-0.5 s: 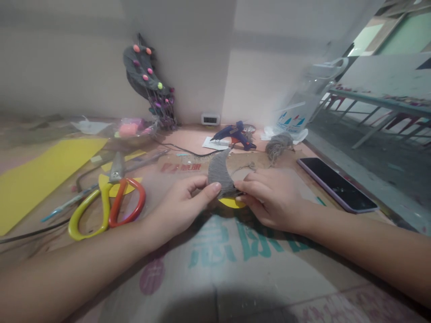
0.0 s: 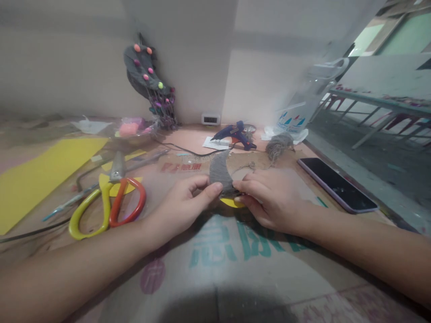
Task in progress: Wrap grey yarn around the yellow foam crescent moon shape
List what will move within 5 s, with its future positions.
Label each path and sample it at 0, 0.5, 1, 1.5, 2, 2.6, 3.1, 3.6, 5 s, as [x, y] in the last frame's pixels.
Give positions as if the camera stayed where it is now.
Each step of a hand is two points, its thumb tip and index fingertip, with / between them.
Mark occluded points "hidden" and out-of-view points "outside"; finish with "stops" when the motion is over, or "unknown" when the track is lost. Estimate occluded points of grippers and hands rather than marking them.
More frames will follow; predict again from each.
small dark thread snips: [240, 193] [250, 186] [251, 193] [254, 190] [259, 183] [251, 187] [245, 191] [245, 190] [255, 188]
left hand: [224, 185]/[220, 200] [222, 182]/[217, 199] [228, 189]/[222, 197] [224, 185]/[216, 200] [228, 195]/[224, 198] [219, 182]/[214, 198] [217, 182]/[215, 195] [220, 183]/[215, 198] [223, 182]/[222, 194]
right hand: [242, 195]/[235, 192] [243, 192]/[238, 183] [252, 193]/[242, 194] [249, 191]/[243, 194] [242, 182]/[249, 194] [241, 201]/[237, 182] [238, 193]/[236, 192] [239, 193]/[236, 190] [243, 188]/[243, 191]

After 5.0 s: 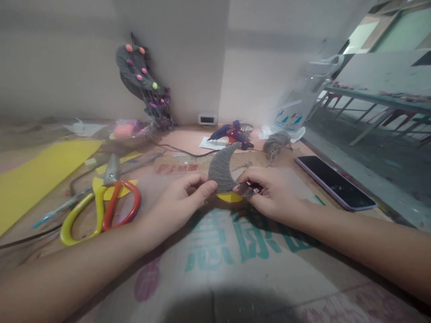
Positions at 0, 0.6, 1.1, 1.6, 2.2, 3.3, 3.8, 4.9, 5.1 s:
yellow foam crescent wrapped in grey yarn: [221, 177] [226, 176] [225, 178] [213, 181] stops
small dark thread snips: [251, 188] [259, 178] [258, 180] [237, 188] [227, 197] [232, 194] [228, 198] [226, 195] [225, 195]
left hand: [218, 183]/[218, 195] [215, 184]/[221, 195] [217, 189]/[219, 200] [214, 182]/[208, 199] stops
right hand: [239, 188]/[239, 192] [241, 175]/[251, 189] [239, 177]/[249, 190] [237, 193]/[231, 182] [230, 197]/[227, 194] stops

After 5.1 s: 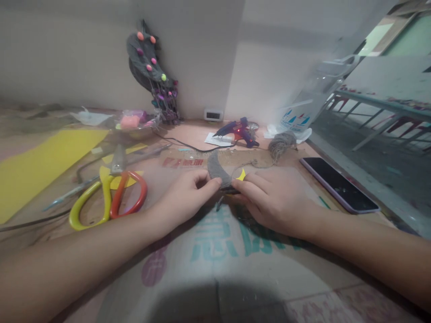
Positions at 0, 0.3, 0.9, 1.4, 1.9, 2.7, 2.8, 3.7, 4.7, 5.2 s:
yellow foam crescent wrapped in grey yarn: [220, 173] [219, 173] [223, 174] [226, 175] [227, 178] [228, 179] [227, 180] [225, 182] [222, 176] [223, 175]
small dark thread snips: [231, 191] [238, 186] [253, 177] [261, 181] [263, 183] [264, 179] [263, 180] [261, 184] [240, 188] [241, 188]
left hand: [223, 178]/[213, 195] [222, 178]/[212, 196] [224, 177]/[218, 194] [230, 187]/[229, 197] [233, 193]/[234, 193] [231, 190]/[229, 196] [231, 191]/[231, 195] [223, 178]/[212, 196] [222, 175]/[220, 189] [222, 174]/[219, 190]
right hand: [239, 194]/[236, 188] [240, 196]/[236, 189] [245, 180]/[240, 169] [240, 178]/[242, 187] [240, 180]/[244, 190] [241, 179]/[244, 193] [242, 179]/[243, 194] [244, 190]/[241, 177] [243, 188]/[239, 186] [242, 189]/[240, 186]

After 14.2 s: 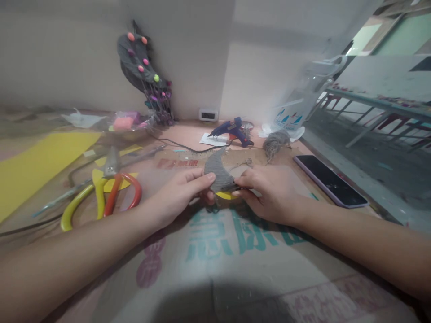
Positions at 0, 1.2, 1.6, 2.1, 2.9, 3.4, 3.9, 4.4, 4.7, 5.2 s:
small dark thread snips: [240, 188] [241, 186] [256, 180] [255, 184] [239, 185] [249, 178] [250, 180] [246, 185] [246, 181] [243, 192]
left hand: [216, 177]/[216, 188] [217, 176]/[215, 190] [214, 170]/[212, 186] [223, 186]/[230, 186] [223, 188]/[228, 186] [213, 177]/[219, 175] [221, 187]/[218, 193] [224, 196]/[216, 209] [225, 191]/[217, 202] [221, 183]/[199, 204]
right hand: [239, 187]/[236, 188] [239, 187]/[239, 188] [239, 181]/[239, 183] [237, 185]/[238, 192] [233, 193]/[234, 207] [225, 188]/[235, 191] [228, 184]/[235, 190] [226, 187]/[235, 194] [227, 186]/[235, 194] [242, 201]/[235, 186]

